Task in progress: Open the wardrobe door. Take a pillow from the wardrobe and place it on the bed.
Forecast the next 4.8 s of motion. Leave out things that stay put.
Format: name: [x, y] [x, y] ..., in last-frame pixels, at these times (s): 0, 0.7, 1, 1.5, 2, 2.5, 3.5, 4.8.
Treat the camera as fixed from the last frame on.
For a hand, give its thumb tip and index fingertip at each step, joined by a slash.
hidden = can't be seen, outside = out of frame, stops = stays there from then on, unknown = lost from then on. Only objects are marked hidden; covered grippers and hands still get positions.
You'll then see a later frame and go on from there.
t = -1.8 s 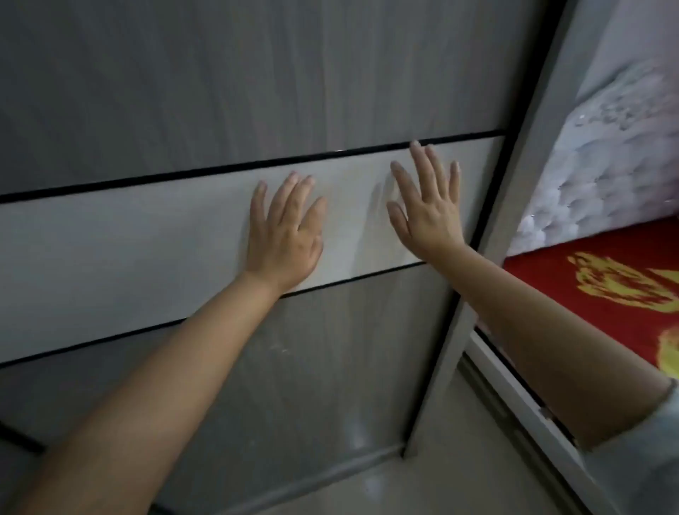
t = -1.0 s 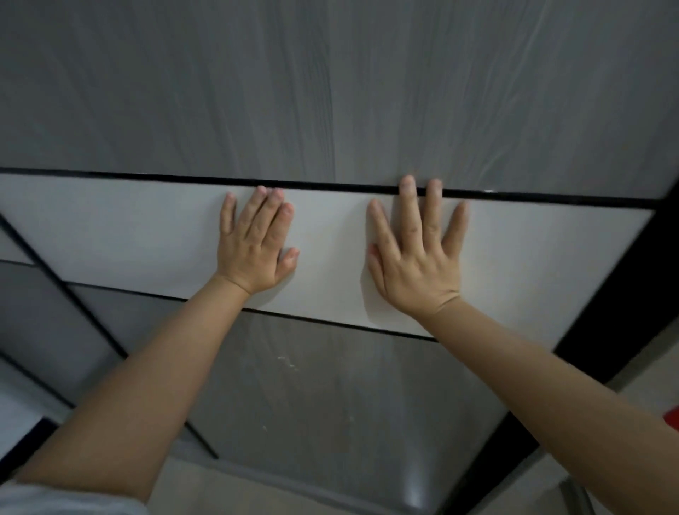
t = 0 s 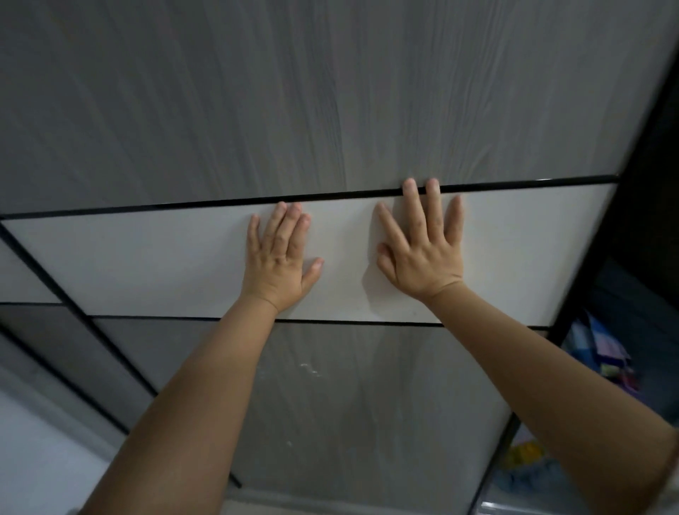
grey sliding wardrobe door with white band: [329, 261] [221, 257] [229, 260] [284, 261] [284, 261] hidden hidden hidden
multicolored feather-print pillow: [578, 409] [578, 409] [578, 409] [578, 409] [578, 409] [578, 409] [519, 369] outside
left hand: [318, 252]/[305, 205] [142, 252]/[122, 219] [106, 255]/[87, 221] [141, 290]/[154, 280] [439, 377]/[437, 371] [573, 338]/[560, 339] [590, 353]/[592, 346] unknown
right hand: [384, 232]/[387, 191] [189, 241]/[185, 208] [146, 243]/[146, 210] [201, 290]/[204, 262] [526, 455]/[540, 459] [657, 371]/[669, 391] [615, 396]/[618, 388] unknown

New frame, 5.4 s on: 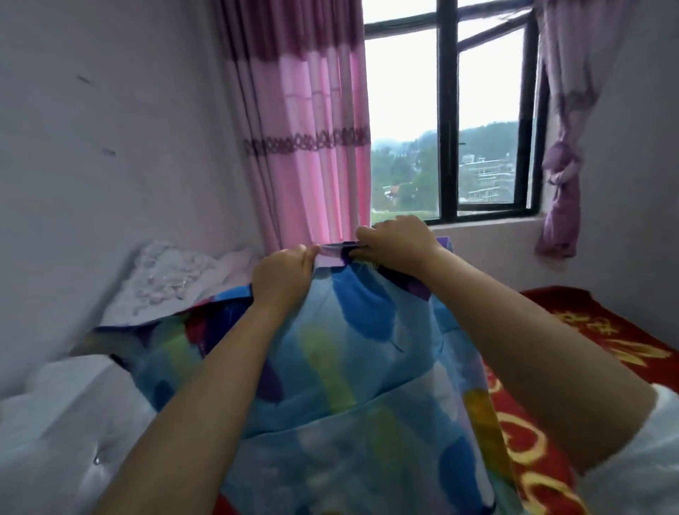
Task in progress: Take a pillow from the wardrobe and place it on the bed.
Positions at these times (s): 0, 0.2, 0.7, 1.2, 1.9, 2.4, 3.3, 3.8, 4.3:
multicolored feather-print pillow: [339, 388] [302, 303] [307, 430] [307, 430] [304, 434] [291, 376] [299, 344] [299, 344] [296, 349]
left hand: [311, 239]/[297, 260] [293, 184]/[277, 214] [312, 389]/[311, 378] [257, 447]/[253, 448] [257, 469]/[239, 469] [239, 362]/[230, 362] [261, 392]/[257, 391] [249, 412]/[244, 404] [247, 408]/[247, 408]
right hand: [344, 249]/[366, 235] [329, 200]/[350, 193] [368, 386]/[376, 386] [334, 458]/[343, 460] [331, 447]/[339, 452] [313, 344]/[312, 350] [302, 392]/[307, 394] [272, 394]/[274, 385] [262, 371]/[261, 367]

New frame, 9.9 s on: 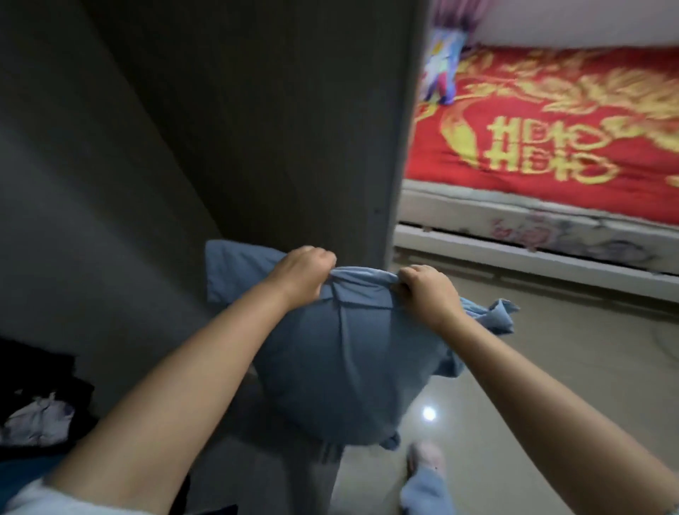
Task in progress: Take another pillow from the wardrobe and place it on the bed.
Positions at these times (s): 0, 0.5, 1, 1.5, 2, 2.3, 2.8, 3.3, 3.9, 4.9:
plain blue pillow: [350, 345] [578, 299] [533, 101] outside [391, 136] [391, 136] [387, 138] [387, 139] [383, 142] [410, 161]
left hand: [323, 265]/[326, 264] [624, 168]/[625, 167] outside outside [408, 49]/[399, 56] [372, 80]/[366, 83] [350, 123]/[344, 129] [347, 119]/[343, 125] [340, 119]/[336, 125] [376, 100]/[368, 101]
right hand: [394, 279]/[402, 282] outside outside outside [447, 55]/[447, 62] [419, 93]/[423, 99] [400, 124]/[407, 132] [406, 125]/[409, 132] [400, 125]/[398, 127] [394, 79]/[385, 82]

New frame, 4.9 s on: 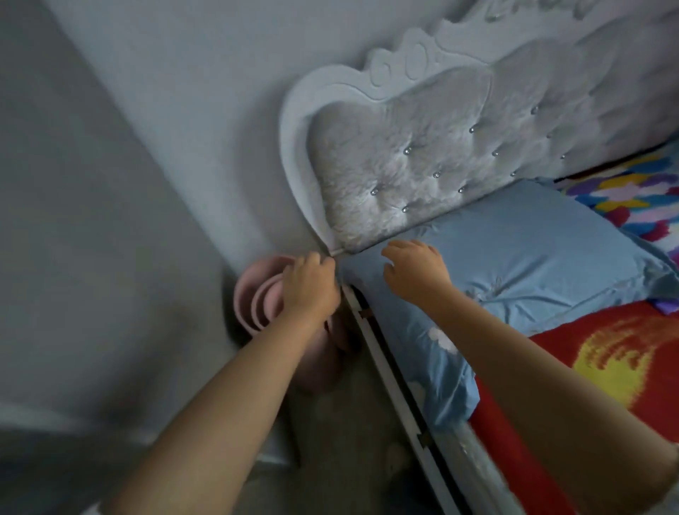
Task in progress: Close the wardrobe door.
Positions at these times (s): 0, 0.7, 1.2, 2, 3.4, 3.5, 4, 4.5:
left hand: [326, 276]/[325, 267] outside unknown
right hand: [390, 261]/[385, 254] outside unknown

